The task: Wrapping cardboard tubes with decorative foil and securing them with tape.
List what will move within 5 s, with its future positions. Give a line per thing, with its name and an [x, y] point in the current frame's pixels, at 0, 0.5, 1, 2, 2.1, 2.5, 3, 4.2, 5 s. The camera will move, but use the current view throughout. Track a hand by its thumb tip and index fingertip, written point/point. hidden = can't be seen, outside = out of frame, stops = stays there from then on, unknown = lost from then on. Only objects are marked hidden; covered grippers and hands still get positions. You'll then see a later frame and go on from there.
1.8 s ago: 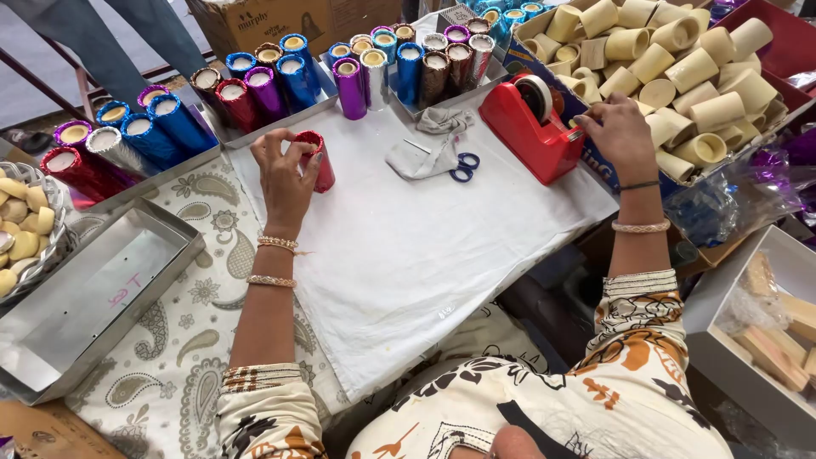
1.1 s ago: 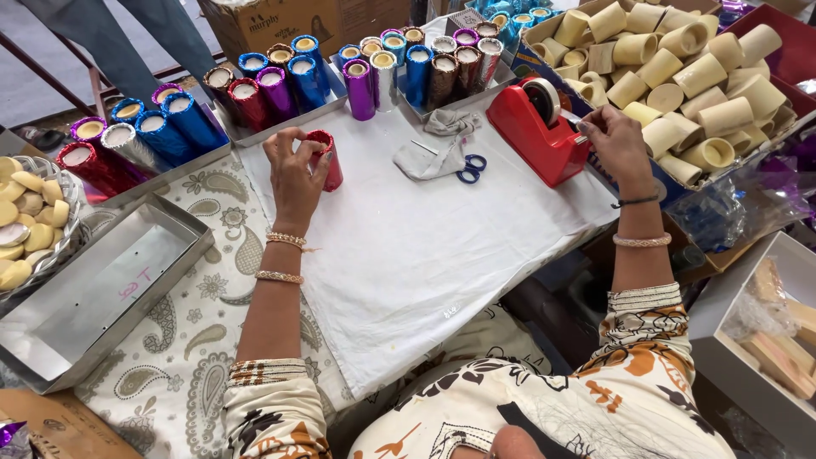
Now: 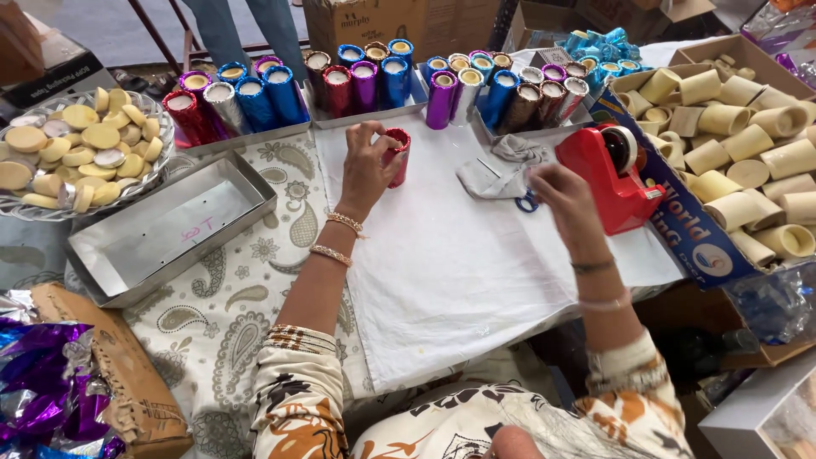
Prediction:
right hand: [533, 180]/[530, 178] [406, 132]/[407, 133] [407, 136]/[409, 143] [401, 139]/[407, 136] [404, 139]/[409, 134] [411, 150]/[409, 145] [414, 153]/[404, 146] [416, 145]/[402, 140] [408, 154]/[406, 144]

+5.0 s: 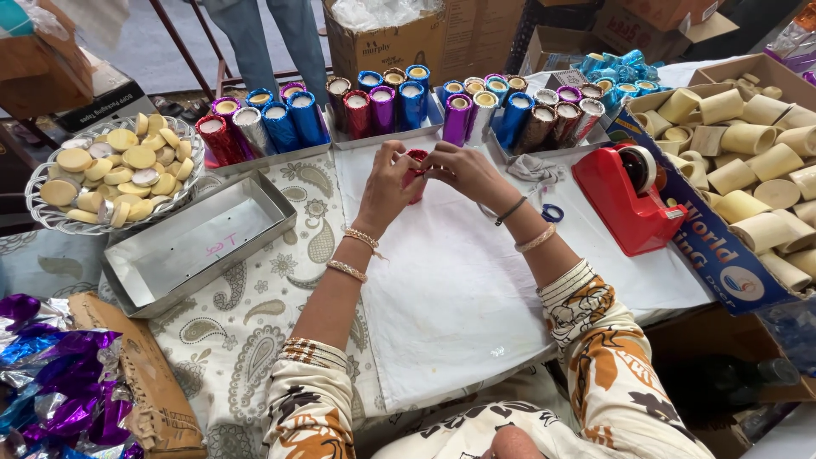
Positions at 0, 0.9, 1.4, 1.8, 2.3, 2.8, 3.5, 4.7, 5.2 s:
left hand: [426, 178]/[414, 166] [419, 173]/[406, 164] [406, 171]/[401, 145] [401, 170]/[409, 149] [413, 178]/[410, 153] [416, 178]/[411, 166] stops
right hand: [425, 176]/[423, 167] [433, 179]/[419, 163] [447, 147]/[437, 135] [424, 163]/[417, 150] [424, 169]/[420, 162] [425, 168]/[422, 159] [421, 173]/[419, 166] [506, 145]/[505, 138] [660, 199]/[667, 202]

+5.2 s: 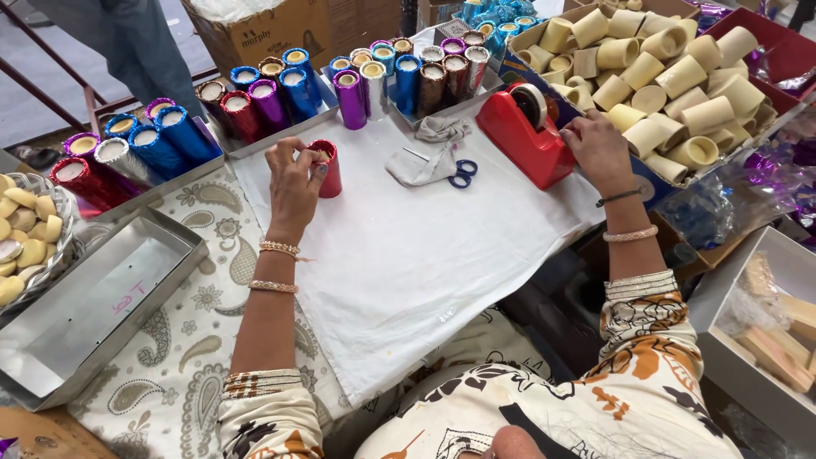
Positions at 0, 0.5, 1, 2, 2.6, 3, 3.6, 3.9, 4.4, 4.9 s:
strip of clear tape: hidden [556, 119] [569, 147] hidden hidden hidden hidden hidden hidden hidden
right hand: [563, 132]/[571, 133] [566, 130]/[567, 127] [567, 152]/[568, 151] [331, 141]/[336, 143] [335, 152]/[345, 153] [332, 159]/[338, 147] [345, 164]/[337, 155] [341, 157]/[334, 151] [394, 187]/[388, 187] [545, 360]/[547, 361]

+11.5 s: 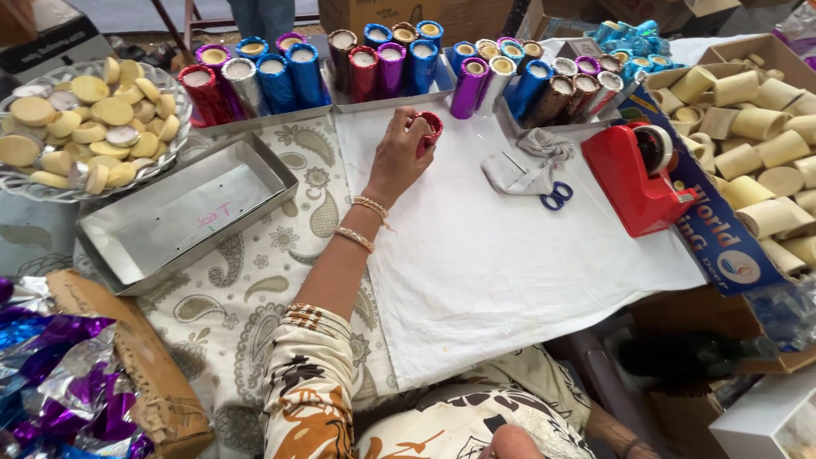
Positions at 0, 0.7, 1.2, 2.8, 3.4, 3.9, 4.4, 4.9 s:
red foil-wrapped tube: [426, 134] [426, 140] [424, 141] [415, 139] [416, 137] [414, 135] [410, 140] [407, 143]
small silver foil scrap: hidden [596, 341] [629, 324] hidden hidden hidden hidden hidden
left hand: [435, 147]/[425, 132] [433, 149]/[425, 136] [432, 150]/[424, 137] [423, 151]/[416, 136] [424, 148]/[415, 133] [422, 146]/[412, 129] [424, 154]/[401, 106] [373, 138]/[374, 103]
right hand: outside [620, 322]/[595, 318] [642, 323]/[641, 314] unknown

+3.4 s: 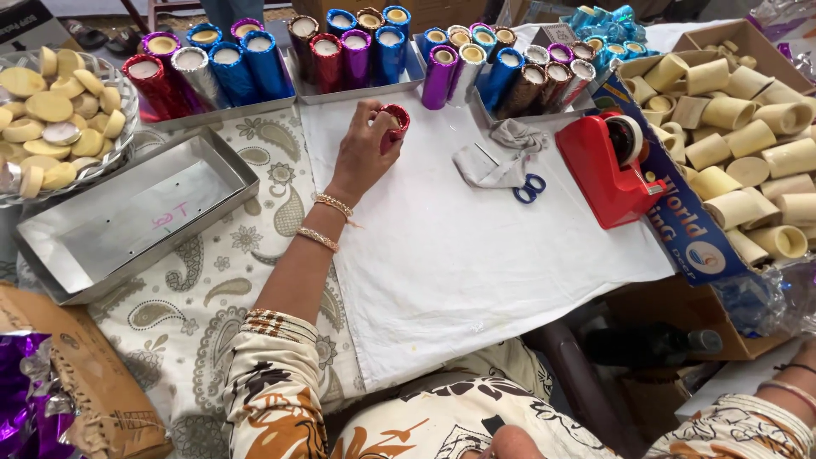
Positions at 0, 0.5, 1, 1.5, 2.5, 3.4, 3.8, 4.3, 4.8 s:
red foil-wrapped tube: [393, 129] [390, 127] [387, 132] [386, 134] [378, 129] stops
left hand: [402, 140]/[392, 125] [399, 138]/[389, 121] [402, 146]/[377, 97] [349, 130]/[349, 93] [130, 89]/[91, 57] [383, 114]/[375, 97] [381, 111]/[379, 105] [384, 115]/[383, 113] [378, 113]/[378, 114]

